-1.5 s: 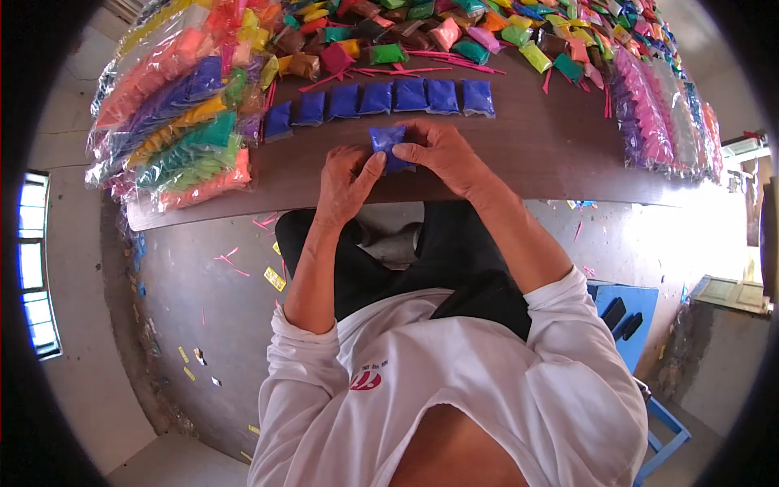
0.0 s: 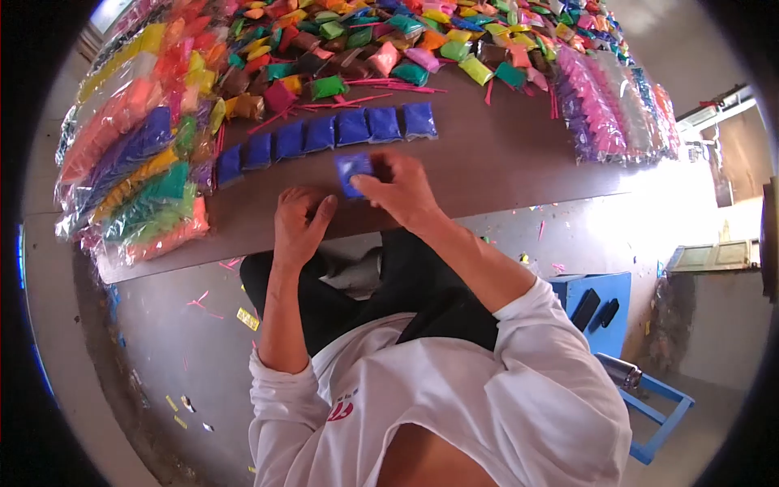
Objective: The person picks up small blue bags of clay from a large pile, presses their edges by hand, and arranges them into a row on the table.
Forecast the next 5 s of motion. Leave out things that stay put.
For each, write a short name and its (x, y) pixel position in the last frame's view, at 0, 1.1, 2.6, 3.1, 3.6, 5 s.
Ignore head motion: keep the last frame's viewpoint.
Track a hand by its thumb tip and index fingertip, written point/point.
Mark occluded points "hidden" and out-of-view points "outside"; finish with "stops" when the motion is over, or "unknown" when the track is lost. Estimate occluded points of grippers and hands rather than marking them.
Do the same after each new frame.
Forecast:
small blue clay bag: (354, 174) (453, 118) (461, 115) (482, 117) hidden (477, 119)
right hand: (361, 178)/(366, 169) (463, 121)/(469, 116) (458, 124)/(466, 106) (490, 118)/(484, 115) (451, 137)/(454, 116) (601, 210)/(608, 203)

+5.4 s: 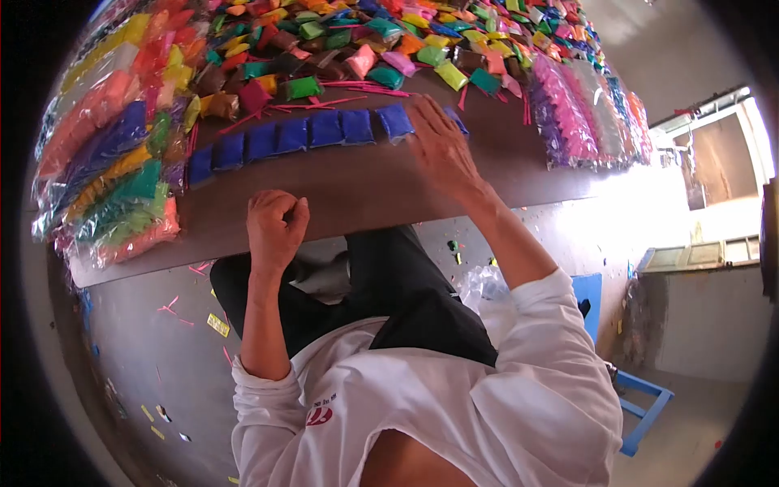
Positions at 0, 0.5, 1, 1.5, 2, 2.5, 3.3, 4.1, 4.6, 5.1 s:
small blue clay bag: (456, 122) (456, 122) (442, 118) (427, 118) stops
left hand: (302, 203)/(295, 210) (302, 203)/(296, 211) (301, 203)/(295, 211) (302, 203)/(296, 211) (302, 202)/(296, 211) (302, 201)/(296, 209) (300, 191)/(294, 208) (304, 185)/(300, 202) (309, 183)/(305, 199) (339, 195)/(330, 204)
right hand: (412, 135)/(409, 108) (387, 131)/(388, 117) (446, 115)/(450, 105) (432, 120)/(440, 120) (533, 103)/(490, 97) (531, 124)/(528, 104) (530, 123)/(533, 125) (531, 127)/(534, 132) (505, 129)/(503, 133) (487, 124)/(486, 127)

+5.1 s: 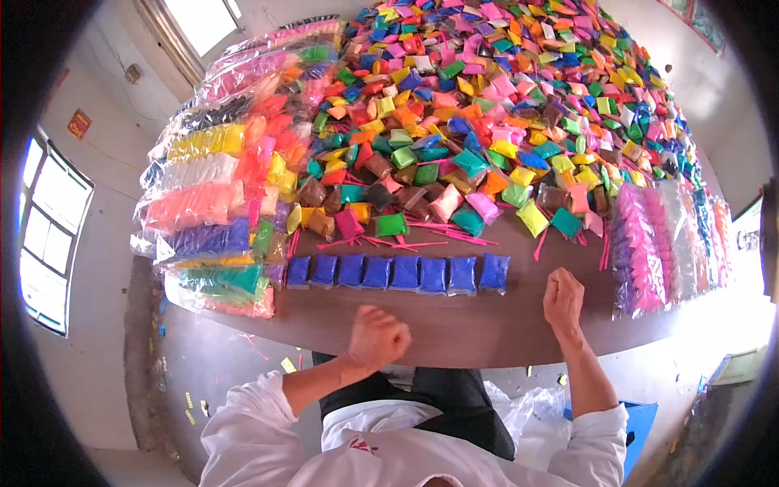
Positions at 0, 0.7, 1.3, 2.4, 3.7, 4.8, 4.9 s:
small blue clay bag: hidden hidden hidden (470, 124) (521, 341) stops
left hand: (405, 334)/(395, 341) (511, 368)/(500, 362) (503, 370)/(493, 363) (498, 366)/(494, 360) (521, 356)/(512, 343) stops
right hand: (554, 279)/(553, 283) (547, 285)/(546, 284) (492, 177)/(493, 164) (469, 127)/(475, 124) (525, 342)/(519, 336) stops

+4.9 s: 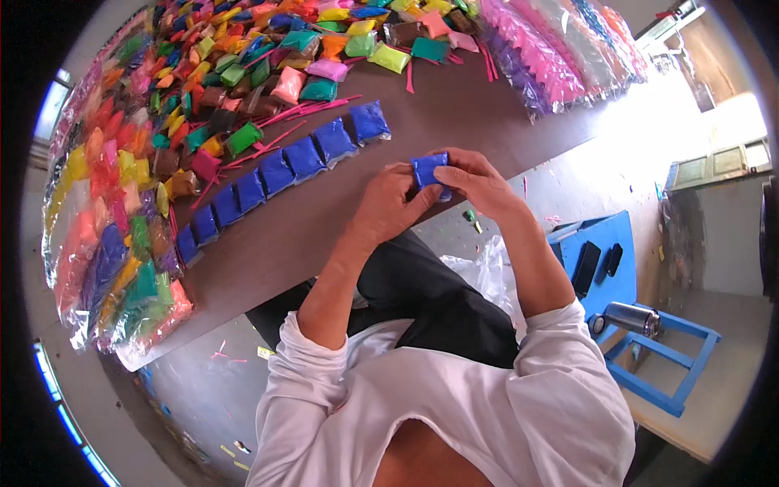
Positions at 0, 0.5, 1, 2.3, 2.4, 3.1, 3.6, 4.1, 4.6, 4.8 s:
small blue clay bag: (430, 172) (442, 126) (426, 130) (391, 117) (390, 115) (399, 110) stops
left hand: (439, 189)/(427, 188) (425, 176)/(413, 193) (428, 178)/(415, 192) (426, 189)/(416, 193) (424, 190)/(415, 193) (427, 192)/(428, 170) (433, 199)/(430, 169) (426, 204)/(427, 188) (419, 202)/(407, 208) (418, 200)/(408, 204)
right hand: (436, 166)/(427, 170) (448, 114)/(440, 121) (417, 111)/(437, 108) (372, 133)/(377, 106) (371, 130)/(377, 107) (291, 166)/(290, 147) (260, 191)/(258, 178) (211, 231)/(201, 211) (377, 118)/(378, 79) (341, 136)/(332, 93)

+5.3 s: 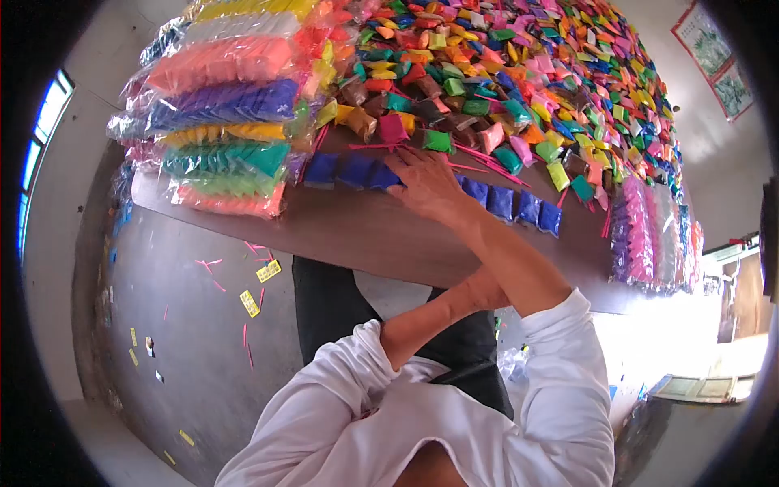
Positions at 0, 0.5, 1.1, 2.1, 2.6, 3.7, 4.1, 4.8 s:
small blue clay bag: (528, 208) (528, 208) (528, 208) hidden hidden hidden (526, 207) (499, 194)
small blue clay bag: (549, 218) (549, 218) (549, 218) (549, 218) (549, 218) (548, 217) (548, 217) (534, 209)
small blue clay bag: (500, 202) (500, 202) (500, 202) (500, 202) (493, 201) (476, 191) stops
left hand: (536, 297)/(548, 276) (530, 290)/(538, 278) (528, 289)/(537, 277) (523, 290)/(517, 287) stops
right hand: (393, 186)/(389, 155) (406, 175)/(407, 148) (427, 203)/(431, 169) (482, 215)/(490, 171) (497, 223)/(497, 188) (505, 201)/(514, 171) (538, 230)/(549, 206) (493, 204)/(498, 181)

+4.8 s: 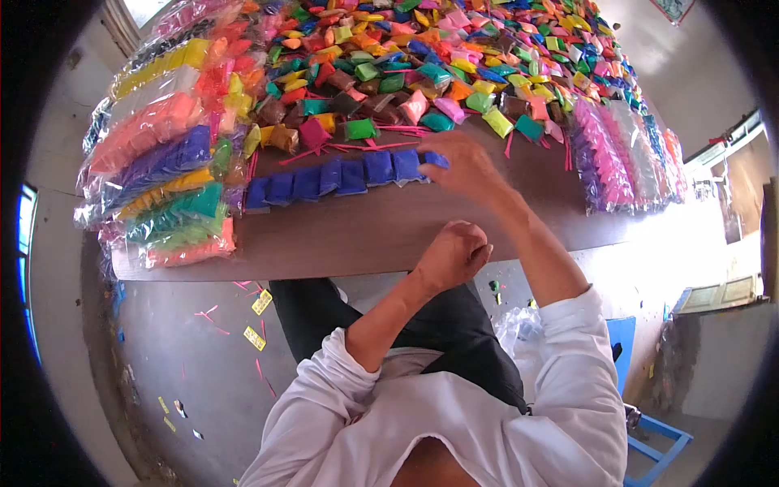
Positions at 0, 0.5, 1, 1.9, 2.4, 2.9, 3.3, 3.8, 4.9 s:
left hand: (484, 250)/(481, 247) (489, 258)/(495, 233) (486, 264)/(493, 244) (444, 231)/(431, 238) (485, 199)/(471, 217) (481, 207)/(462, 215) (475, 207)/(460, 218) (472, 199)/(456, 210) (469, 213)/(459, 221)
right hand: (423, 173)/(422, 148) (351, 199)/(337, 162) (349, 198)/(337, 170) (472, 203)/(484, 209) (499, 184)/(498, 183) (492, 182)/(492, 182) (499, 94)/(504, 89) (474, 5)/(477, 0) (454, 2)/(465, 10)

